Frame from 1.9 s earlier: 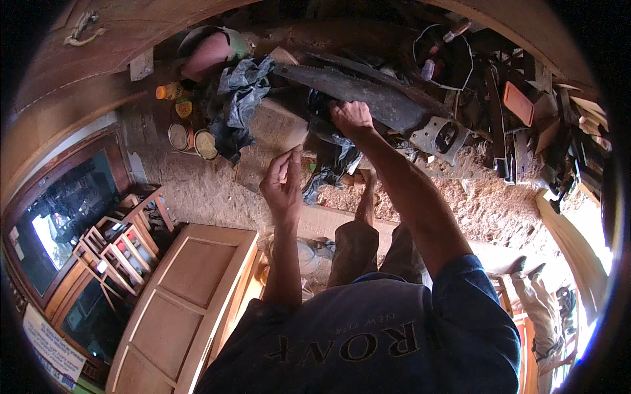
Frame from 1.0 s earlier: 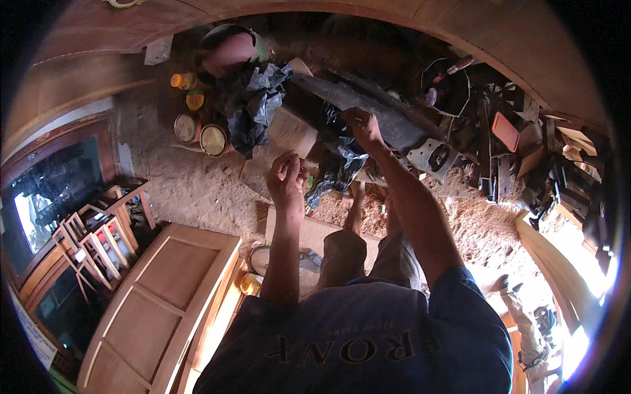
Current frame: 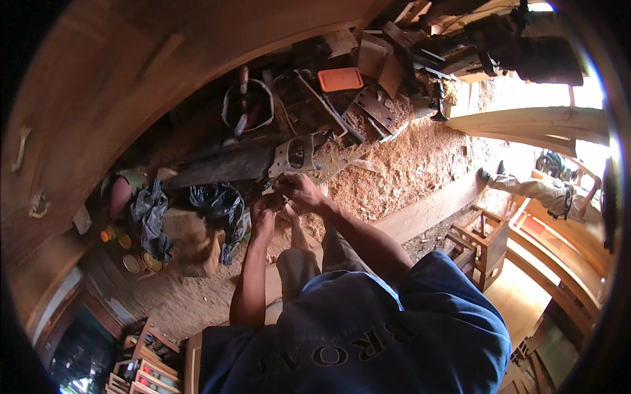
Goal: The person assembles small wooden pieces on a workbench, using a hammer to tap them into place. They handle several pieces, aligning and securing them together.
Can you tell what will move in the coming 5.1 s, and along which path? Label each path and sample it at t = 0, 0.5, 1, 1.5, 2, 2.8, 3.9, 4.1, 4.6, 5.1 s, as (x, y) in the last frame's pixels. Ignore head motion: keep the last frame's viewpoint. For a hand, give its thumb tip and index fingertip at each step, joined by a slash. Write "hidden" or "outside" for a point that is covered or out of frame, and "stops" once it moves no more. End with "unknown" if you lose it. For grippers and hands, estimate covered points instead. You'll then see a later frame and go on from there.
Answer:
claw hammer with wooden handle: (321, 104) (321, 104) (314, 97) (317, 81) (510, 179) (537, 301) (568, 204) (576, 195) (574, 156) (574, 123)
left hand: (275, 199)/(278, 194) (280, 248)/(281, 253) (294, 229)/(296, 234) (288, 244)/(288, 245) (459, 178)/(461, 171) (519, 249)/(513, 249) (552, 188)/(550, 190) (554, 174)/(551, 170) (554, 133)/(554, 132) (569, 120)/(568, 118)
right hand: (277, 188)/(277, 187) (339, 126)/(338, 126) (326, 125)/(328, 117) (316, 106)/(324, 98) (469, 184)/(473, 178) (531, 291)/(530, 285) (559, 196)/(557, 197) (568, 188)/(567, 188) (568, 149)/(567, 149) (568, 118)/(567, 118)

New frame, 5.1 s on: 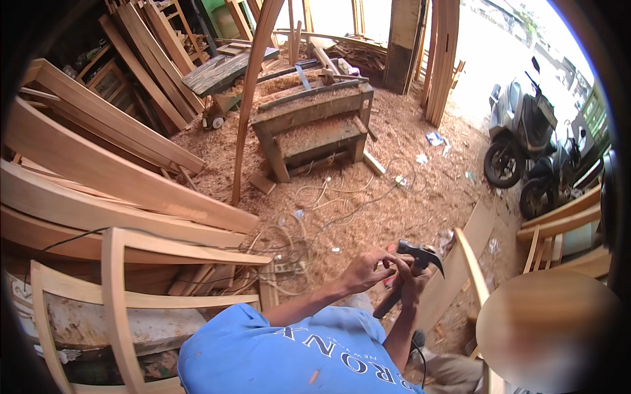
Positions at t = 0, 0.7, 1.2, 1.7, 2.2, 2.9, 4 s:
claw hammer with wooden handle: (402, 278) (438, 106) (458, 77) (404, 33) (370, 23) (315, 25) (254, 25)
left hand: (394, 271)/(396, 260) (423, 104)/(419, 103) (418, 74)/(414, 76) (385, 53)/(384, 56) (327, 30)/(323, 33) (293, 28)/(293, 30) (234, 41)/(235, 42)
right hand: (398, 256)/(396, 258) (426, 103)/(430, 103) (455, 66)/(456, 68) (398, 27)/(397, 29) (364, 19)/(364, 20) (312, 24)/(313, 23) (251, 23)/(252, 22)

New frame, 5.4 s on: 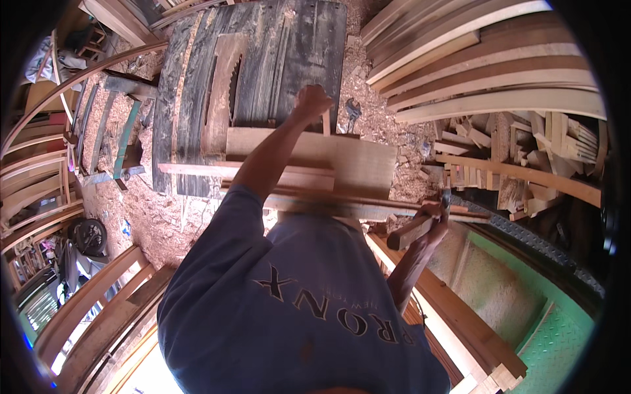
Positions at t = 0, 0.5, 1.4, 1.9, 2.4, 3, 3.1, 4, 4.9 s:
claw hammer with wooden handle: (424, 223) (391, 196) (371, 182) (372, 183) (370, 172) (334, 97) (331, 96) (343, 96) (329, 96)
small wooden strip: (326, 121) (312, 95) stops
left hand: (331, 107)/(322, 104) (293, 81)/(292, 81) (299, 78)/(300, 77) (307, 78)/(308, 73) (310, 82)/(309, 72) (311, 83)/(305, 70) (312, 83)/(305, 68) (309, 86)/(300, 78) (313, 94)/(310, 96)
right hand: (444, 206)/(443, 211) (405, 168)/(406, 168) (366, 160)/(369, 152) (364, 164)/(367, 154) (363, 152)/(366, 146) (323, 89)/(327, 76) (318, 86)/(324, 77) (332, 86)/(340, 79) (322, 90)/(327, 83)

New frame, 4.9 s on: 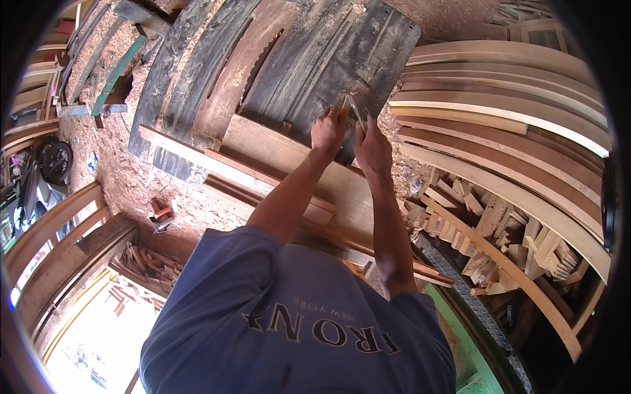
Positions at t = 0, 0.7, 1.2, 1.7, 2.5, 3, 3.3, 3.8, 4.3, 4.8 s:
claw hammer with wooden handle: (365, 133) (366, 129) (377, 194) (366, 235) (364, 239) (366, 245) (369, 244) (367, 241) (363, 243) (361, 243)
left hand: (344, 116)/(339, 115) (345, 115)/(340, 117) (323, 110)/(324, 106) (313, 113)/(319, 110) (315, 102)/(313, 97) (319, 107)/(317, 103) (323, 105)/(322, 95) (343, 117)/(339, 113) stops
right hand: (360, 124)/(368, 115) (358, 125)/(369, 115) (377, 168)/(378, 169) (373, 214)/(373, 216) (369, 221)/(370, 216) (372, 226)/(374, 222) (373, 226)/(375, 225) (368, 223)/(370, 226) (366, 225)/(366, 228) (360, 226)/(363, 228)

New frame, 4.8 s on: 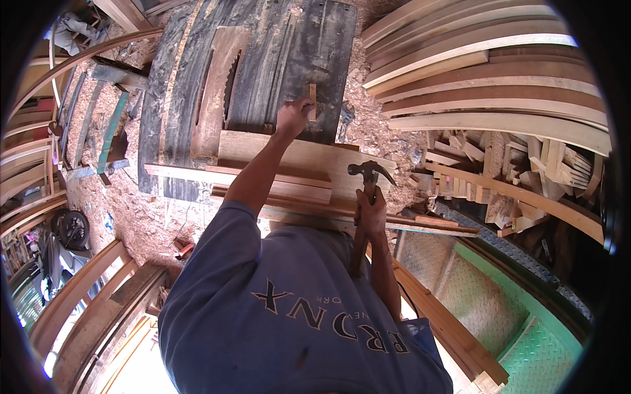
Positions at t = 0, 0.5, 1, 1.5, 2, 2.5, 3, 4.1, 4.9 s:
claw hammer with wooden handle: (365, 209) (351, 149) (335, 131) (335, 132) (337, 131) (333, 135) (338, 132) (359, 170) (331, 132)
right hand: (359, 192)/(363, 195) (341, 141)/(350, 127) (324, 125)/(332, 113) (325, 128)/(334, 116) (328, 127)/(335, 121) (325, 131)/(334, 120) (327, 130)/(337, 116) (350, 155)/(359, 148) (324, 132)/(332, 120)

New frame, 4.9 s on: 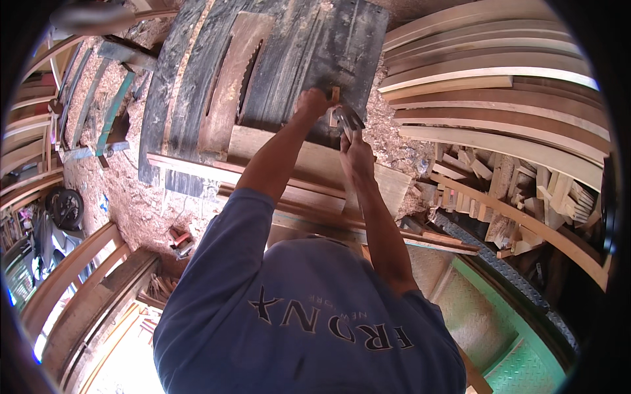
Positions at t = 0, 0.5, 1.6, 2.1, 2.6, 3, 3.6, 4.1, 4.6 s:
claw hammer with wooden handle: (351, 140) (351, 140) (351, 138) (351, 138) (350, 141) (352, 140) (364, 129) (359, 113) (355, 112)
right hand: (344, 138)/(354, 127) (343, 136)/(353, 126) (343, 137)/(352, 134) (343, 138)/(352, 131) (342, 139)/(350, 131) (343, 139)/(352, 130) (352, 121)/(363, 113) (349, 113)/(360, 102) (348, 112)/(359, 100)

